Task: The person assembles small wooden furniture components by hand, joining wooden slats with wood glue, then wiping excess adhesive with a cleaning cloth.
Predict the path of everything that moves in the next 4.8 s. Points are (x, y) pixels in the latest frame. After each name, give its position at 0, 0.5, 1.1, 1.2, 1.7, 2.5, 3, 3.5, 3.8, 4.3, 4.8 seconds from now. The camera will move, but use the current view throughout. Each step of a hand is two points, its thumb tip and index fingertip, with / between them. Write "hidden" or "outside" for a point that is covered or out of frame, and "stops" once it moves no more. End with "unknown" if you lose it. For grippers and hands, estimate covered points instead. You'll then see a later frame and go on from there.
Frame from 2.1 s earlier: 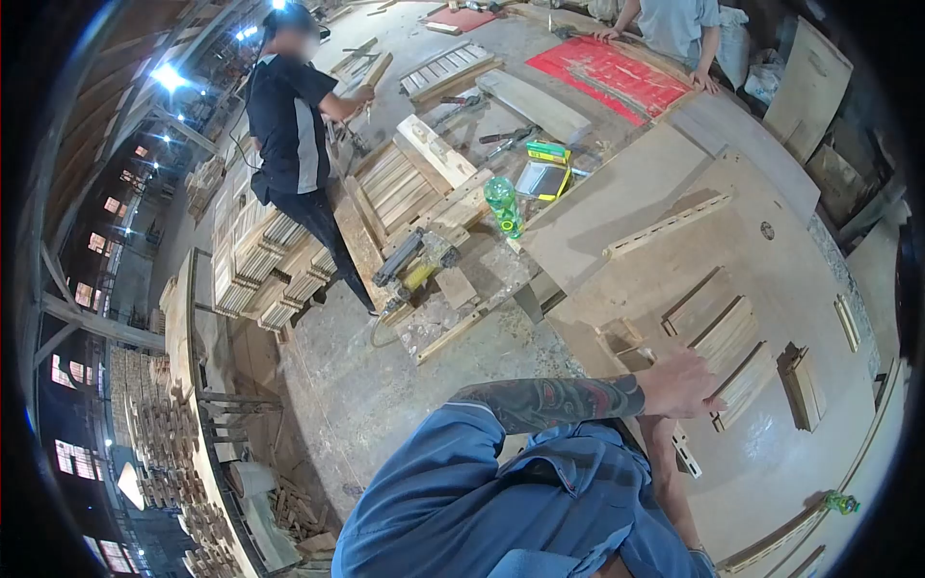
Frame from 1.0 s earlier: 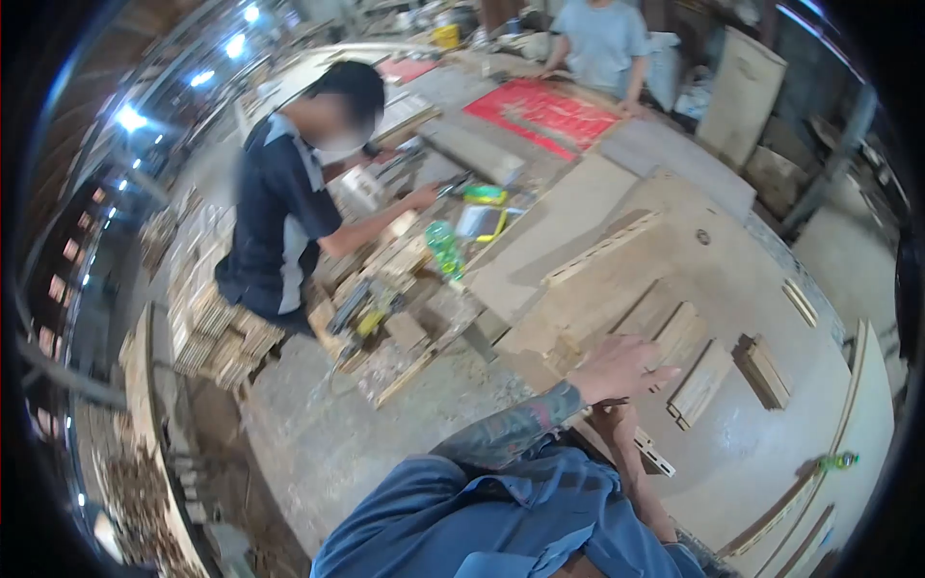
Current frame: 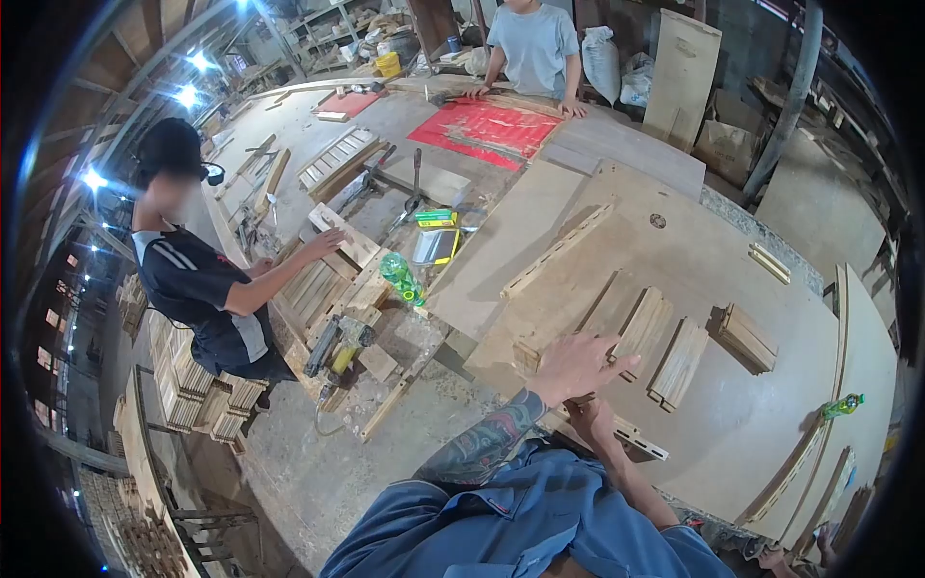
wooden slat: (607, 303) (607, 303) (607, 303) (607, 303) (607, 303) (609, 305) (610, 325) (639, 394) (623, 389) hidden hidden
wooden slat: (637, 324) (637, 324) (637, 324) (637, 324) (637, 324) (637, 324) (637, 324) (637, 324) (637, 324) (637, 324) (589, 317)
left hand: (635, 362)/(614, 342) (632, 362)/(612, 341) (633, 363)/(613, 340) (632, 363)/(612, 343) (625, 365)/(607, 348) (613, 360)/(597, 335) (611, 365)/(594, 346) (614, 364)/(595, 342) (610, 360)/(591, 342) (650, 391)/(638, 382) (663, 397)/(657, 376)
right hand: (567, 403)/(567, 397) (567, 401)/(567, 394) (567, 401)/(569, 395) (567, 402)/(568, 395) (570, 403)/(570, 397) (585, 333)/(604, 318) (612, 341)/(609, 341) (601, 407)/(603, 399) (596, 413)/(607, 406) (596, 409)/(607, 389) (583, 361)/(593, 335)

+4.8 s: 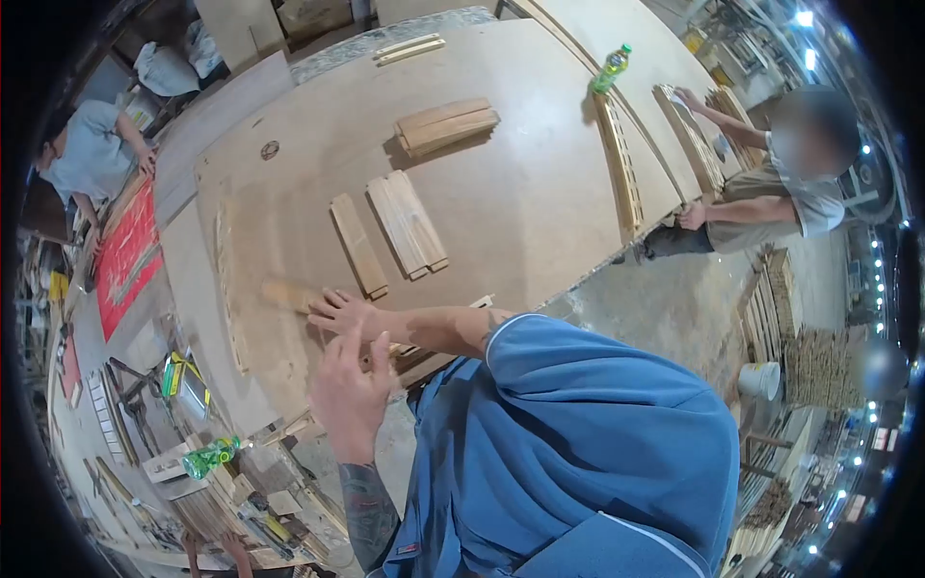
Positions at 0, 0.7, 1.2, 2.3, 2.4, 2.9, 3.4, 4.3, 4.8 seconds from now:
wooden slat: (301, 299) (415, 293) hidden hidden hidden hidden hidden hidden hidden
wooden slat: (358, 246) (358, 246) (358, 246) (441, 292) (434, 312) hidden hidden hidden hidden
wooden slat: (396, 227) (396, 227) (396, 227) (396, 227) (396, 227) (391, 216) (368, 273) hidden hidden
left hand: (382, 335)/(360, 319) (353, 339)/(346, 333) (385, 320)/(371, 306) (399, 307)/(388, 294) (401, 310)/(392, 297) (458, 286)/(434, 282) (464, 289)/(437, 284) (543, 236)/(494, 195) (517, 245)/(476, 214)
right hand: (338, 333)/(317, 308) (409, 337)/(401, 321) (426, 353)/(399, 346) (440, 337)/(432, 321) (435, 343)/(420, 333) (404, 256)/(397, 230) (399, 289)/(398, 272) (462, 331)/(455, 319) (429, 251)/(434, 225)

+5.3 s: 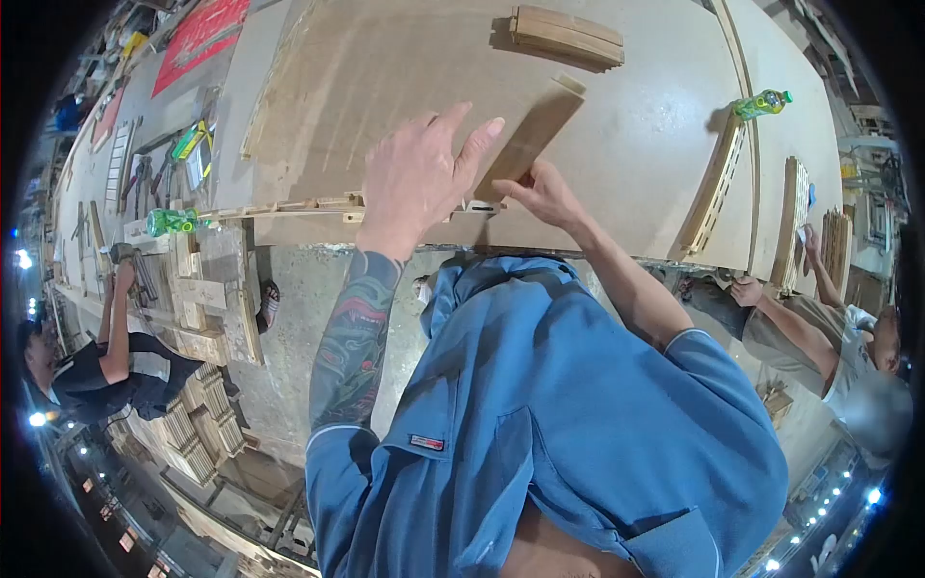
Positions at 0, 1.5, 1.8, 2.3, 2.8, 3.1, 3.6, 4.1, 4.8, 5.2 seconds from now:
slotted wooden rail: (361, 211) (287, 95) (279, 29) (252, 9) stops
wooden slat: hidden (300, 149) (292, 66) (278, 16) stops
wooden slat: hidden (322, 130) (313, 51) (292, 2) stops
wooden slat: hidden (344, 114) (330, 38) outside stops
wooden slat: hidden (357, 93) (345, 22) outside stops
wooden slat: (530, 139) (373, 73) (360, 6) outside stops
slotted wooden rail: (715, 185) (715, 185) (715, 185) (719, 187) (619, 165) (436, 117) (270, 71) (391, 219) (405, 215) (405, 215)
slotted wooden rail: hidden hidden hidden (715, 181) (624, 171) (442, 123) (303, 78) stops
left hand: (496, 129)/(460, 112) (295, 182)/(315, 173) (276, 80)/(296, 76) (470, 111)/(471, 116) (599, 181)/(588, 153) (399, 168)/(387, 150) (257, 111)/(242, 106) (341, 225)/(349, 206) (473, 134)/(462, 118) (486, 87)/(480, 101)
right hand: (499, 183)/(495, 172) (497, 165)/(496, 153) (550, 220)/(555, 211) (697, 239)/(718, 249) (545, 224)/(552, 213) (540, 221)/(549, 208) (415, 221)/(427, 196) (462, 228)/(459, 200) (551, 2)/outside (504, 66)/(520, 82)

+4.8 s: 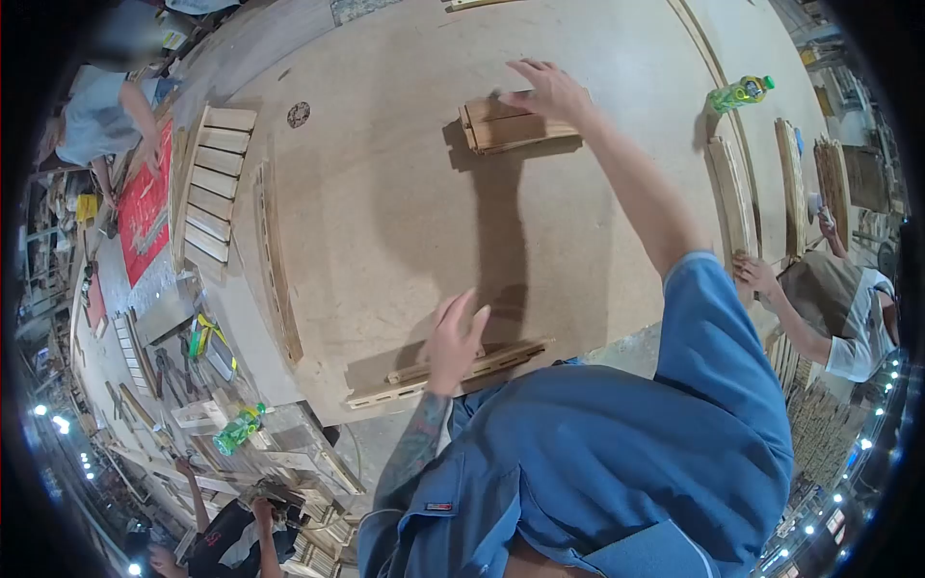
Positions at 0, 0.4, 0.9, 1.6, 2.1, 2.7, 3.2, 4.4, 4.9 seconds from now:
wooden slat: hidden hidden (357, 290) (332, 283) (331, 295) (348, 363) hidden hidden hidden
wooden slat: hidden hidden hidden hidden (363, 310) (363, 310) hidden (377, 364) (379, 403)
left hand: (487, 314)/(467, 290) (476, 242)/(472, 245) (363, 292)/(349, 290) (350, 294)/(328, 288) (338, 303)/(322, 300) (298, 409)/(307, 397) (315, 482)/(311, 456) (326, 478)/(318, 452) (312, 474)/(316, 435)
right hand: (501, 92)/(512, 66) (483, 207)/(504, 211) (408, 278)/(437, 255) (477, 249)/(503, 234) (486, 258)/(503, 246) (362, 411)/(362, 392) (360, 420)/(352, 407) (366, 395)/(365, 373) (376, 430)/(363, 422)

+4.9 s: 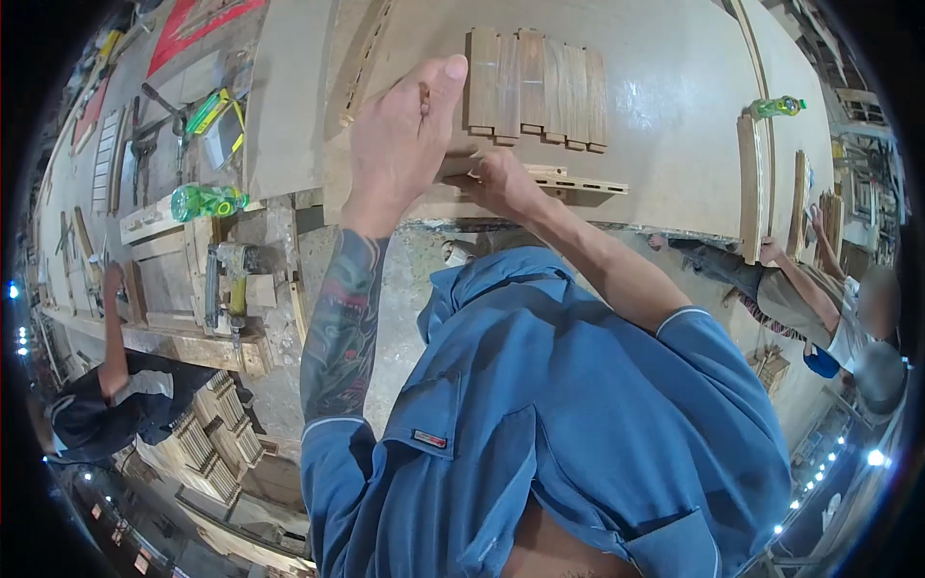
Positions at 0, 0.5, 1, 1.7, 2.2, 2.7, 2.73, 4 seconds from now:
wooden slat: (483, 81) (483, 81) (476, 87) (500, 154) hidden hidden hidden hidden
wooden slat: (507, 88) (507, 88) (507, 88) (507, 88) (506, 92) (544, 111) (552, 112) hidden
wooden slat: (532, 81) (532, 81) (532, 81) (532, 81) (532, 81) (532, 81) (532, 81) (511, 102)
left hand: (460, 64)/(449, 73) (497, 110)/(475, 122) (494, 71)/(486, 108) (511, 84)/(480, 103) (586, 131)/(546, 114) (589, 90)/(565, 75) (588, 92)/(564, 76) (638, 119)/(601, 101)
right hand: (448, 182)/(437, 164) (479, 163)/(453, 152) (463, 79)/(466, 54) (485, 181)/(493, 171) (490, 56)/(495, 37) (528, 145)/(530, 134) (533, 148)/(534, 135) (517, 60)/(524, 36)

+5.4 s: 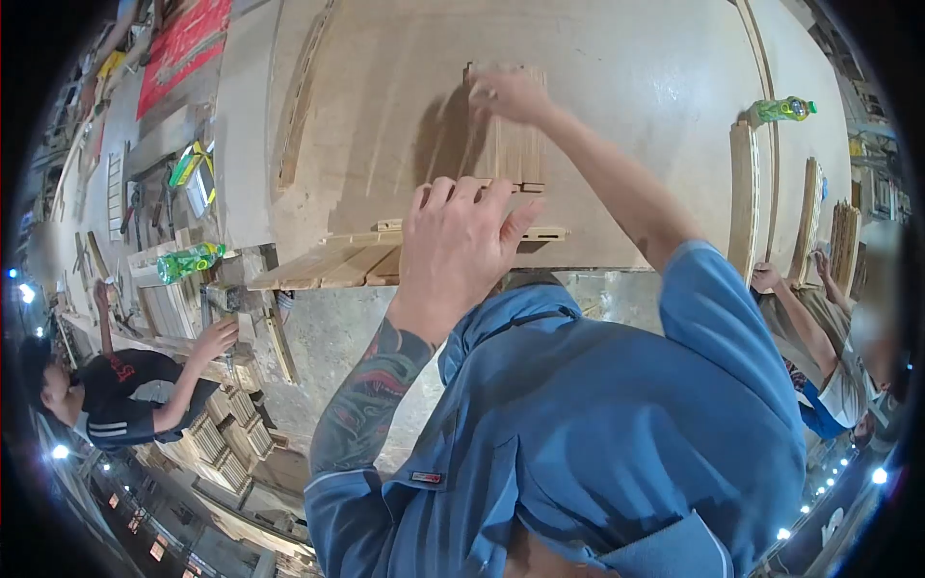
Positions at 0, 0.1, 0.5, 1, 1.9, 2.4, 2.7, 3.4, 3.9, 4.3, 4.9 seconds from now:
wooden slat: (484, 137) (484, 130) (503, 173) (566, 267) hidden hidden hidden hidden hidden hidden hidden
wooden slat: (510, 142) (510, 142) (510, 142) (510, 142) (510, 142) (510, 142) (509, 151) (540, 271) hidden hidden hidden
wooden slat: (532, 144) (532, 144) (532, 144) (532, 144) (532, 144) (532, 144) (532, 144) (532, 144) (532, 144) (559, 124) (583, 251)
left hand: (531, 206)/(502, 194) (529, 204)/(499, 189) (529, 207)/(502, 178) (510, 211)/(482, 187) (601, 259)/(580, 214) (560, 225)/(528, 186) (533, 210)/(495, 192) (554, 231)/(495, 191) (646, 257)/(601, 225) (653, 247)/(621, 182) (641, 225)/(601, 152)
right hand: (472, 103)/(476, 78) (469, 72)/(482, 42) (481, 145)/(490, 129) (572, 190)/(568, 167) (500, 264)/(490, 230) (515, 107)/(517, 81) (492, 96)/(507, 67) (533, 238)/(535, 220) (549, 231)/(547, 202) (548, 153)/(555, 145) (560, 251)/(556, 241)

